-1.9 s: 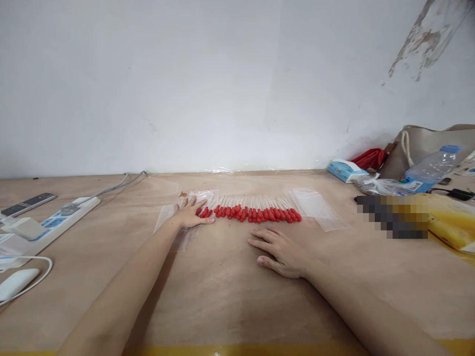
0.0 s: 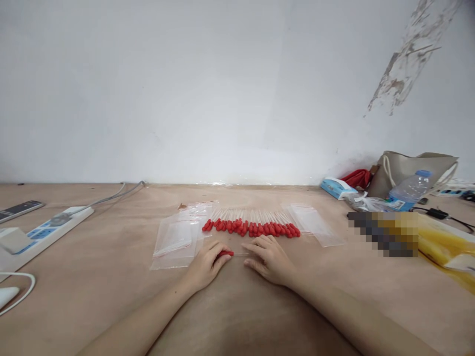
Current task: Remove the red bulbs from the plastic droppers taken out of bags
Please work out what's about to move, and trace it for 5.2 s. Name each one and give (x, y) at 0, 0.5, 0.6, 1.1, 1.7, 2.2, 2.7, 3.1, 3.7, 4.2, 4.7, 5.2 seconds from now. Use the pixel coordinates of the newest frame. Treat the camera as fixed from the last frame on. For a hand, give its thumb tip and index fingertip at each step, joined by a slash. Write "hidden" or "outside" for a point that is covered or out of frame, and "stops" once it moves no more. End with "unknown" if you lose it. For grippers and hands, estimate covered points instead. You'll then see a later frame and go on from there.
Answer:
red dropper bulb: (226, 254) (231, 259) (232, 259) (231, 260) (216, 241) (213, 248) stops
clear dropper tube: (240, 256) (241, 259) (241, 259) (245, 258) (247, 242) (245, 253) stops
red dropper bulb: hidden hidden hidden hidden hidden hidden hidden (233, 224) (230, 250) (234, 257) (233, 262) (213, 240)
clear dropper tube: hidden hidden hidden hidden hidden hidden hidden hidden (245, 246) (243, 257) (243, 261) (249, 241)
left hand: (229, 255)/(233, 256) (230, 257)/(231, 264) (230, 257)/(231, 264) (229, 258)/(229, 268) (213, 244)/(219, 235) (216, 251)/(219, 247) (221, 240)/(223, 233) (241, 223)/(236, 225) (224, 252)/(226, 250) (233, 260)/(237, 255) (231, 261)/(229, 266) (209, 244)/(215, 236)
right hand: (246, 264)/(242, 249) (246, 262)/(244, 266) (247, 263)/(244, 267) (249, 265)/(243, 264) (255, 250)/(250, 250) (239, 263)/(238, 253) (237, 271)/(236, 246) (254, 246)/(252, 236) (247, 257)/(244, 237) (246, 260)/(243, 257) (247, 263)/(243, 261) (261, 248)/(252, 238)

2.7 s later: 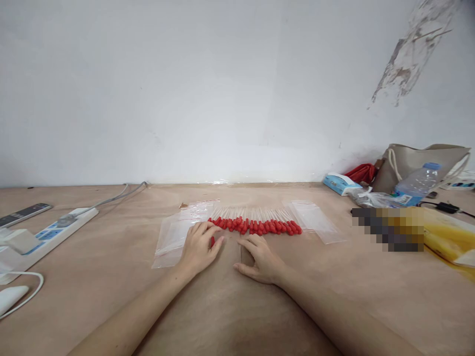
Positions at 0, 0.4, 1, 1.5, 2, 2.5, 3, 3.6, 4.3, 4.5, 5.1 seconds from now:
red dropper bulb: hidden (234, 222) (230, 247) (234, 254) (233, 259) (213, 237) (208, 240) (209, 244) stops
clear dropper tube: hidden hidden (245, 243) (243, 255) (243, 258) (249, 238) (248, 244) (243, 250) stops
red dropper bulb: hidden hidden hidden hidden hidden hidden hidden (209, 222) (209, 219) (210, 219) (230, 255)
clear dropper tube: hidden hidden hidden hidden hidden hidden hidden hidden (219, 210) (223, 210) (243, 255)
left hand: (222, 237)/(223, 231) (241, 221)/(236, 222) (224, 250)/(226, 247) (233, 257)/(237, 253) (231, 258)/(229, 263) (209, 242)/(215, 234) (209, 244)/(209, 238) (209, 240)/(207, 234) (208, 218)/(205, 223) (208, 224)/(207, 222) (233, 259)/(236, 249)
right hand: (238, 268)/(237, 243) (255, 243)/(253, 233) (248, 254)/(244, 234) (247, 257)/(244, 254) (247, 260)/(243, 258) (261, 245)/(253, 235) (253, 245)/(252, 252) (242, 255)/(245, 252) (246, 247)/(246, 244) (251, 241)/(252, 221) (245, 258)/(242, 254)

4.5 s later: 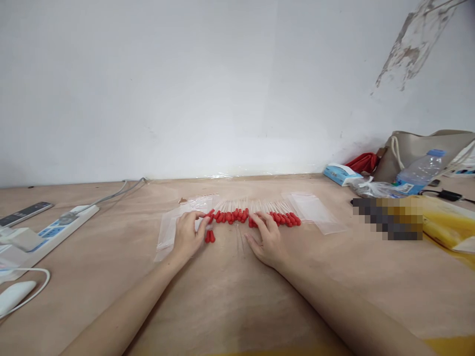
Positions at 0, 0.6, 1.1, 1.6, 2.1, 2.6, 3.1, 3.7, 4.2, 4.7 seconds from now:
red dropper bulb: (209, 214) (229, 248) (230, 255) (205, 229) (203, 234) stops
clear dropper tube: (221, 205) (242, 248) (240, 255) (246, 230) (245, 240) (244, 242) (244, 242) hidden hidden hidden
red dropper bulb: hidden hidden hidden hidden hidden hidden (227, 217) (227, 232) (234, 245) (236, 251)
clear dropper tube: hidden hidden hidden hidden hidden hidden hidden (242, 227) (247, 246) (246, 252)
left hand: (206, 219)/(206, 217) (232, 252)/(235, 242) (232, 254)/(229, 258) (205, 236)/(211, 230) (206, 234)/(202, 229) (211, 230)/(208, 223) (232, 219)/(231, 218) (221, 237)/(225, 232) (236, 253)/(239, 239) (235, 250)/(234, 252)
right hand: (249, 234)/(250, 214) (243, 250)/(240, 247) (246, 256)/(237, 253) (259, 236)/(250, 230) (249, 238)/(247, 239) (240, 253)/(242, 232) (251, 238)/(248, 228) (250, 243)/(247, 221) (249, 247)/(245, 244) (250, 252)/(245, 251)

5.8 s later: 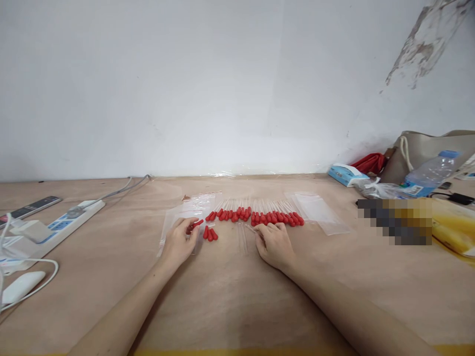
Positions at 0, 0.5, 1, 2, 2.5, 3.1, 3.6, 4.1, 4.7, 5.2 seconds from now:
red dropper bulb: (197, 223) (203, 235) (203, 234) (202, 233) (202, 233) (202, 233) (202, 233) (202, 233) hidden hidden
clear dropper tube: (251, 229) (247, 239) (247, 239) hidden hidden hidden hidden hidden hidden hidden
red dropper bulb: (220, 214) (220, 214) (220, 213) (238, 245) (239, 249) (210, 223) (201, 226) (200, 231) stops
clear dropper tube: hidden hidden (224, 203) (250, 246) (248, 249) (251, 227) (249, 236) (247, 238) hidden hidden
red dropper bulb: (209, 218) (209, 218) (209, 218) (209, 218) (209, 218) (209, 218) (209, 218) (209, 218) (207, 207) (239, 243)
clear dropper tube: hidden hidden hidden hidden hidden hidden hidden hidden (214, 193) (250, 244)
left hand: (199, 225)/(200, 221) (204, 225)/(205, 222) (220, 212)/(217, 216) (240, 250)/(242, 241) (238, 248)/(236, 251) (211, 224)/(216, 221) (205, 227)/(201, 227) (204, 217)/(203, 218) (206, 211)/(204, 213) (233, 246)/(233, 246)
right hand: (259, 234)/(255, 233) (243, 249)/(246, 238) (247, 244)/(248, 235) (251, 247)/(247, 243) (252, 250)/(245, 247) (262, 235)/(253, 225) (251, 235)/(248, 236) (244, 242)/(246, 232) (259, 232)/(257, 224) (252, 246)/(248, 242)

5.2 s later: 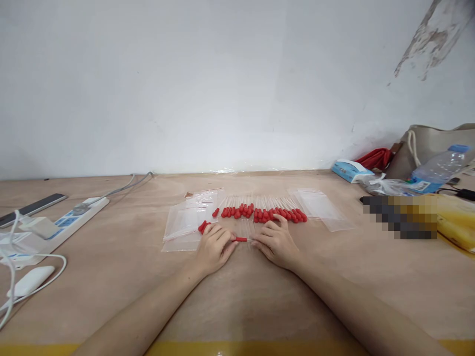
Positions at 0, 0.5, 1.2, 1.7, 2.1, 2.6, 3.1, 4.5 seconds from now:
red dropper bulb: (241, 239) (241, 244) (242, 248) (229, 240) (203, 215) (203, 228) hidden (202, 227)
clear dropper tube: (252, 240) (251, 246) (250, 250) (254, 239) (256, 226) (251, 234) (252, 234) hidden
red dropper bulb: (215, 213) (215, 213) (215, 213) (215, 213) (215, 213) (215, 213) (216, 212) (242, 242)
clear dropper tube: hidden hidden hidden hidden hidden (221, 200) (221, 201) (251, 244)
left hand: (236, 242)/(236, 242) (240, 245)/(238, 245) (238, 246)/(237, 250) (228, 241)/(230, 245) (201, 218)/(205, 211) (214, 229)/(209, 227) (215, 211)/(210, 210) (243, 244)/(247, 239)
right hand: (255, 242)/(250, 238) (253, 245)/(253, 246) (256, 246)/(254, 250) (264, 241)/(259, 243) (261, 230)/(257, 230) (252, 236)/(251, 235) (252, 240)/(256, 233) (254, 244)/(250, 242)

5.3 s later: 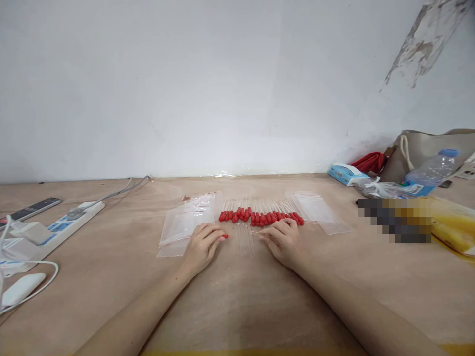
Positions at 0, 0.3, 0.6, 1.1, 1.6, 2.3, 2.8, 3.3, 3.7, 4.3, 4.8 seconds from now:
red dropper bulb: (224, 236) (196, 214) (200, 221) hidden hidden hidden hidden hidden hidden hidden hidden
red dropper bulb: (222, 217) (222, 217) (222, 217) (222, 217) (225, 216) (233, 242) (236, 247) (237, 252) (225, 244) (200, 220) (199, 232)
clear dropper tube: hidden hidden hidden hidden hidden (248, 241) (248, 249) (247, 253) (256, 241) (253, 236) (251, 239)
left hand: (222, 236)/(227, 236) (196, 217)/(200, 210) (201, 223)/(198, 218) (211, 223)/(210, 222) (242, 218)/(233, 218) (229, 245)/(228, 246) (239, 250)/(241, 244) (236, 252)/(236, 256) (226, 246)/(229, 247) (199, 223)/(197, 218) (202, 222)/(200, 218)
right hand: (263, 236)/(262, 238) (258, 234)/(252, 229) (257, 231)/(254, 231) (243, 252)/(246, 238) (255, 235)/(254, 233) (249, 247)/(246, 228) (248, 247)/(245, 245) (250, 251)/(248, 251) (260, 242)/(259, 246) (257, 232)/(253, 233) (246, 245)/(248, 231)

